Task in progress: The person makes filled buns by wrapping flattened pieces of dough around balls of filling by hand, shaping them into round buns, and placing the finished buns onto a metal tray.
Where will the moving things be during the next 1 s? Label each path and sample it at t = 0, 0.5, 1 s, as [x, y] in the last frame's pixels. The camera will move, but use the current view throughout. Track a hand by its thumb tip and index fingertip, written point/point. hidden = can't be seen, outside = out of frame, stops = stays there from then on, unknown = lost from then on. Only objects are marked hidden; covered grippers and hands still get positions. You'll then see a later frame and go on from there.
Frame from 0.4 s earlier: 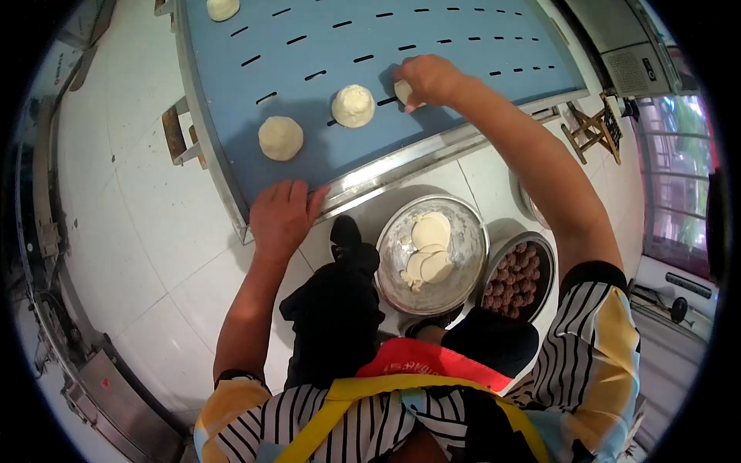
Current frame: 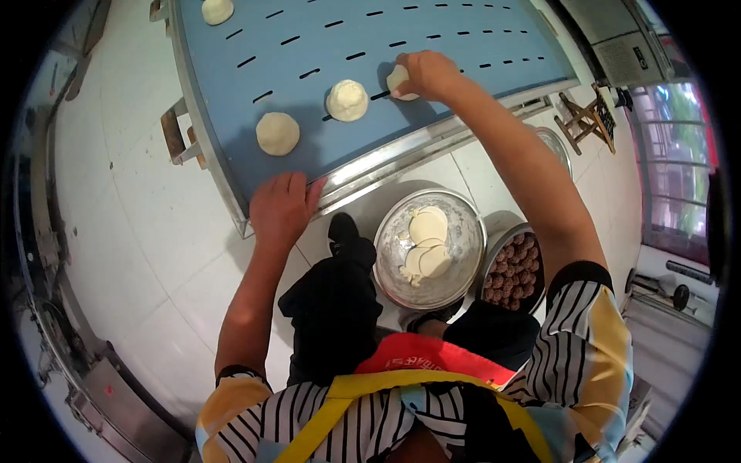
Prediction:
left hand: [321, 181]/[300, 191] [318, 184]/[297, 173] [460, 245]/[454, 226]
right hand: [390, 96]/[397, 54] [515, 216]/[527, 187] [454, 258]/[463, 242]

